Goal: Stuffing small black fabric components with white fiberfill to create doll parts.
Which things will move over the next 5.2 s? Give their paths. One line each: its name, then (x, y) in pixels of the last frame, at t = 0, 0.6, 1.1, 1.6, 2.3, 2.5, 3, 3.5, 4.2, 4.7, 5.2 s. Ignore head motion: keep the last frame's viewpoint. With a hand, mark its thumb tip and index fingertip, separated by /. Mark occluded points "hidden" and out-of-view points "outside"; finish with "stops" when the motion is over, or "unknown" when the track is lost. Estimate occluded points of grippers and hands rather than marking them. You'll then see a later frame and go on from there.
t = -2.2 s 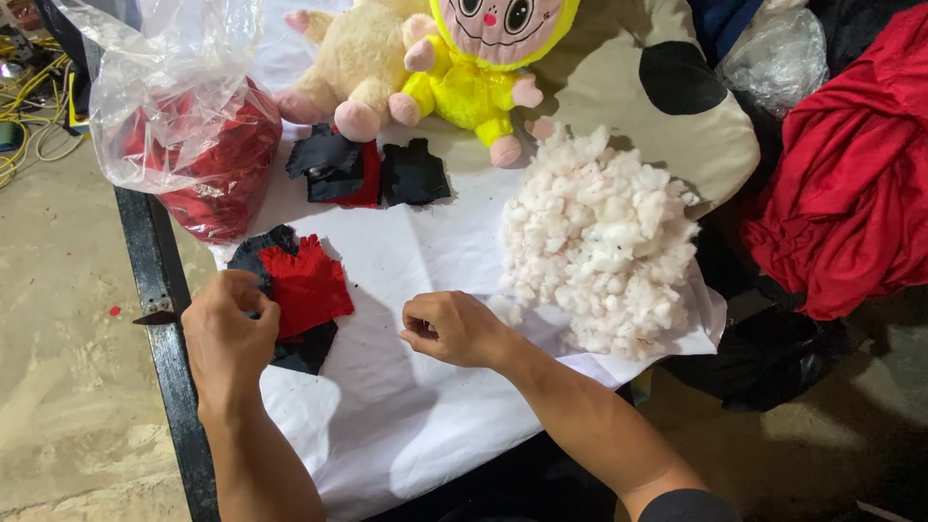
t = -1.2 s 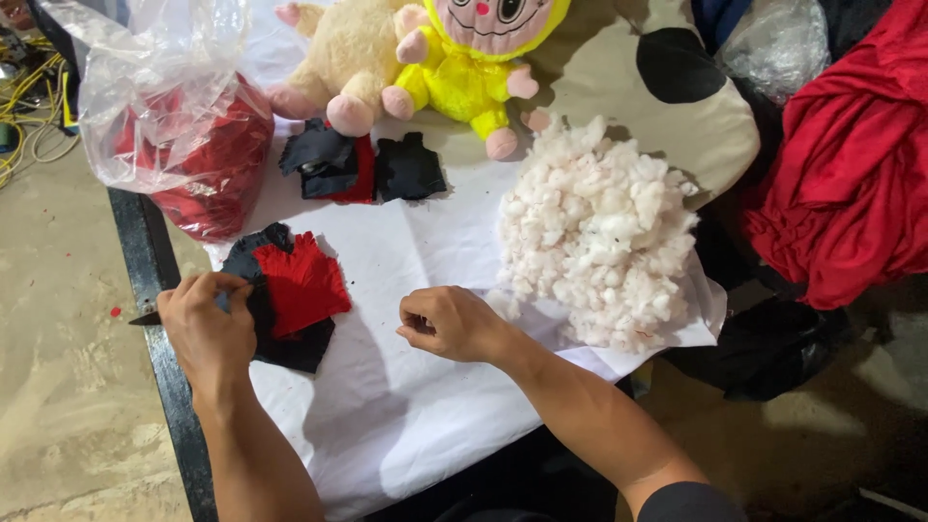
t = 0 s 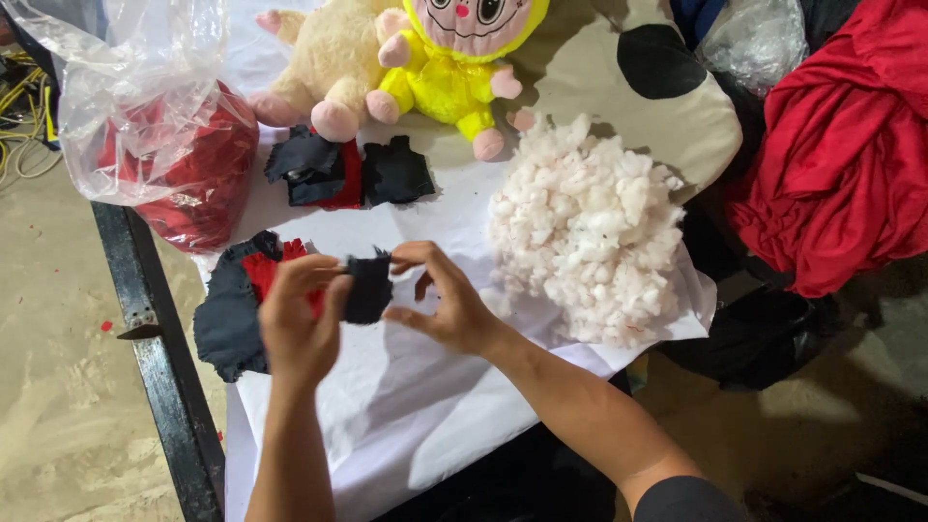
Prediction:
small black fabric pouch: (367, 287) (399, 297) (403, 284) (403, 282) (402, 278) (404, 278) (395, 274) (394, 276) (397, 282) (391, 269) (403, 276)
white fiberfill tuft: (496, 302) hidden hidden hidden hidden hidden hidden hidden hidden hidden (452, 305)
left hand: (340, 277)/(331, 261) (401, 292)/(381, 269) (409, 289)/(386, 273) (411, 290)/(390, 274) (403, 292)/(390, 274) (402, 292)/(391, 273) (397, 285)/(384, 266) (387, 285)/(378, 273) (383, 289)/(382, 278) (381, 289)/(391, 275) (406, 296)/(416, 280)
right hand: (383, 315)/(390, 262) (389, 310)/(396, 287) (410, 281)/(407, 278) (411, 282)/(406, 277) (409, 280)/(404, 279) (412, 278)/(412, 278) (408, 279)/(408, 281) (407, 282)/(407, 283) (418, 271)/(416, 274) (481, 317)/(476, 288) (457, 314)/(445, 300)

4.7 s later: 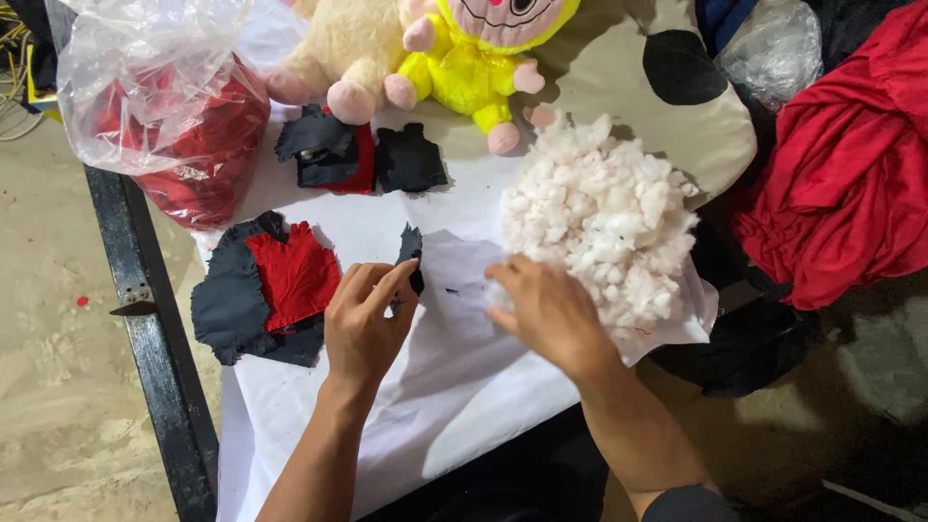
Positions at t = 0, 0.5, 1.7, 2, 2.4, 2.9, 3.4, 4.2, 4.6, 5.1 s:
small black fabric pouch: (412, 258) (423, 266) (430, 270) (426, 271) (429, 272) (440, 289) (447, 288) (459, 283) (459, 283) (459, 296)
white fiberfill tuft: hidden (472, 298) (459, 294) (438, 304) (440, 300) hidden hidden hidden hidden hidden
left hand: (399, 278)/(412, 264) (424, 286)/(436, 271) (437, 296)/(445, 287) (422, 286)/(428, 276) (430, 286)/(443, 279) (449, 311)/(455, 282) (454, 318)/(462, 290) (465, 327)/(464, 329) (456, 299)/(425, 276) (468, 332)/(453, 281)
right hand: (496, 312)/(492, 282) (478, 308)/(467, 293) (442, 297)/(449, 288) (437, 322)/(434, 301) (454, 290)/(439, 297) (456, 290)/(463, 282) (452, 300)/(448, 269) (474, 279)/(480, 279) (470, 283)/(473, 259) (457, 287)/(483, 291)

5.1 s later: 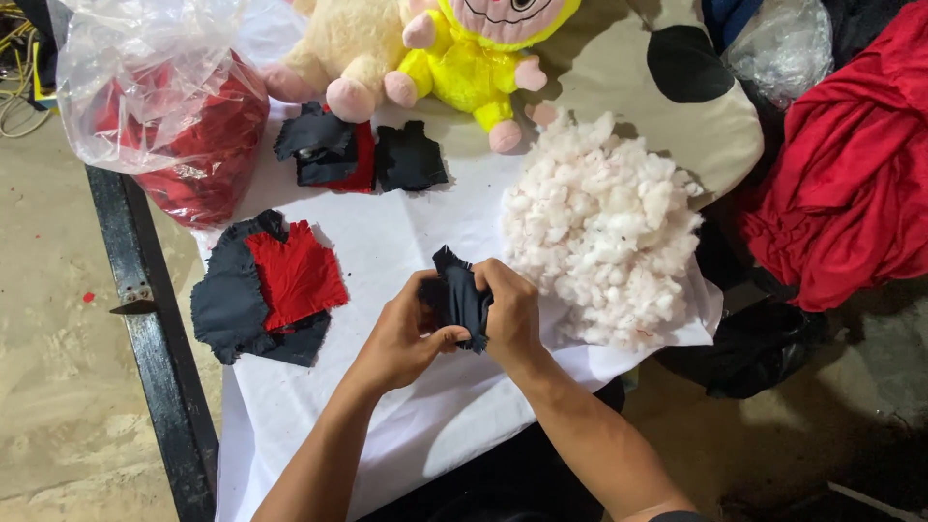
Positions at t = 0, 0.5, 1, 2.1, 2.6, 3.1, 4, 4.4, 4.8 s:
small black fabric pouch: (457, 297) (451, 305) (439, 303) (434, 306) (410, 288) (406, 292) (413, 299) stops
left hand: (466, 333)/(451, 282) (466, 343)/(459, 285) (439, 305)/(429, 275) (442, 302)/(432, 278) (397, 273)/(398, 243) (399, 270)/(408, 252) (408, 276)/(409, 255) (413, 278)/(412, 258) (408, 271)/(405, 250)
right hand: (456, 288)/(482, 291) (440, 310)/(464, 281) (424, 307)/(442, 270) (446, 295)/(460, 294) (543, 268)/(534, 248) (526, 297)/(512, 278) (534, 251)/(545, 219) (539, 241)/(533, 227) (551, 235)/(537, 232)

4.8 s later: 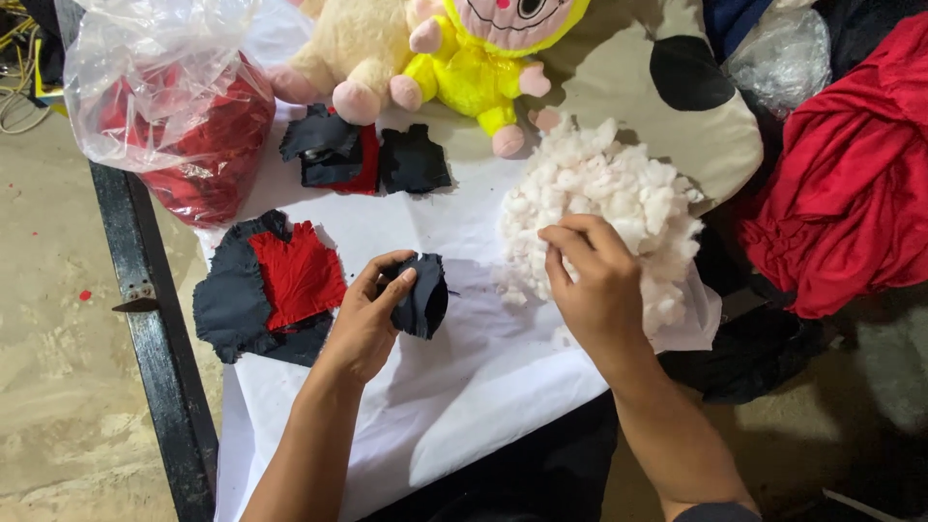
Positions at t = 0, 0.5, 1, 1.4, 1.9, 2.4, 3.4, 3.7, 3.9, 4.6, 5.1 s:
small black fabric pouch: (419, 294) (424, 285) (424, 282) (424, 282) (421, 277) (425, 281) (423, 311) stops
white fiberfill tuft: hidden (463, 310) (460, 287) (457, 291) (486, 278) (455, 280) (448, 302) (451, 287) (440, 292) (450, 292) hidden
left hand: (414, 273)/(410, 251) (436, 291)/(415, 241) (439, 300)/(415, 242) (446, 303)/(424, 248) (437, 297)/(412, 245) (443, 299)/(420, 243) (432, 286)/(429, 281) (422, 283)/(423, 278) (416, 274)/(422, 275) (422, 277)/(430, 279) (425, 281)/(433, 284)
right hand: (556, 239)/(543, 236) (479, 311)/(462, 305) (464, 285)/(466, 282) (457, 309)/(450, 311) (482, 280)/(478, 263) (461, 285)/(459, 276) (449, 310)/(439, 297) (458, 304)/(452, 275) (454, 307)/(433, 298) (465, 302)/(446, 298) (450, 311)/(436, 308)

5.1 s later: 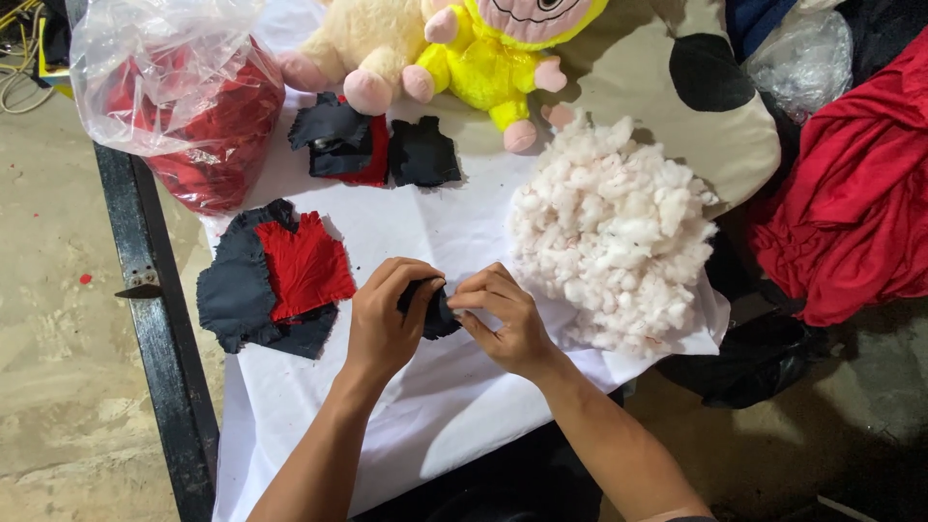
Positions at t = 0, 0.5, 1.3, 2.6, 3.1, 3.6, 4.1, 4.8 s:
small black fabric pouch: (434, 310) (440, 316) (445, 328) (448, 336) (440, 338) (442, 338) (440, 347) (448, 345)
left hand: (433, 277)/(441, 281) (436, 276)/(440, 280) (446, 285)/(452, 285) (447, 289)/(459, 291) (435, 283)/(444, 288) (441, 285)/(447, 285) (447, 292)/(452, 296) (446, 293)/(453, 296)
right hand: (457, 308)/(444, 305) (436, 345)/(445, 325) (441, 361)/(473, 368) (445, 361)/(486, 369) (462, 347)/(487, 361) (457, 348)/(480, 365) (454, 362)/(486, 370) (468, 349)/(488, 361)

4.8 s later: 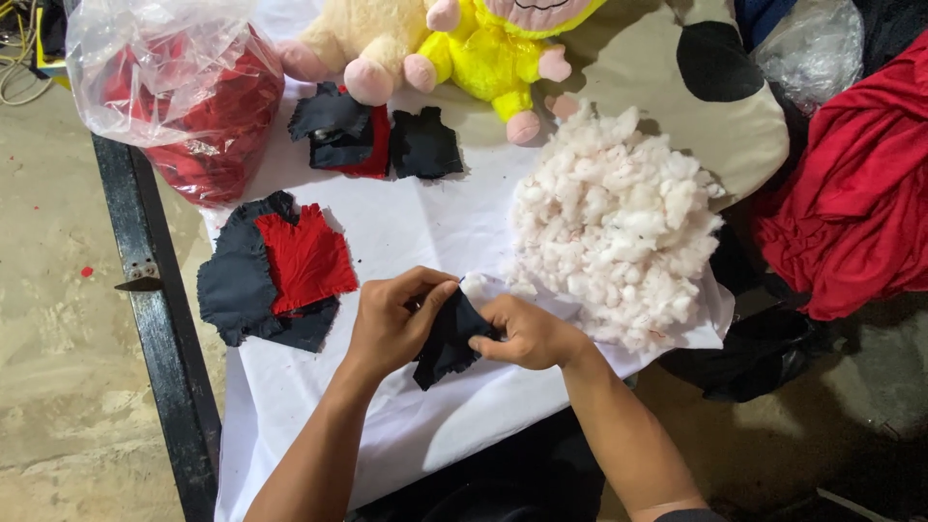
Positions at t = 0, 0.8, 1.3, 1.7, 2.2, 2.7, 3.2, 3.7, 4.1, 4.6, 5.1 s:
small black fabric pouch: (450, 338) (450, 344) (444, 335) (452, 344) (434, 326) (444, 284) (430, 299) (439, 281) (438, 278) (442, 281) (444, 289)
left hand: (448, 285)/(455, 288) (456, 292)/(464, 293) (442, 283)/(451, 288) (456, 295)/(465, 299) (436, 274)/(446, 277) (453, 314)/(445, 271) (445, 301)/(448, 278) (429, 292)/(439, 263) (449, 305)/(445, 265) (457, 309)/(450, 275) (456, 306)/(455, 270)
right hand: (470, 342)/(490, 354) (458, 362)/(491, 372) (456, 345)/(490, 362) (464, 355)/(508, 369) (463, 335)/(485, 358) (481, 294)/(479, 314) (470, 288)/(466, 286) (479, 281)/(493, 277) (473, 305)/(470, 284) (469, 291)/(479, 278) (485, 286)/(488, 284)

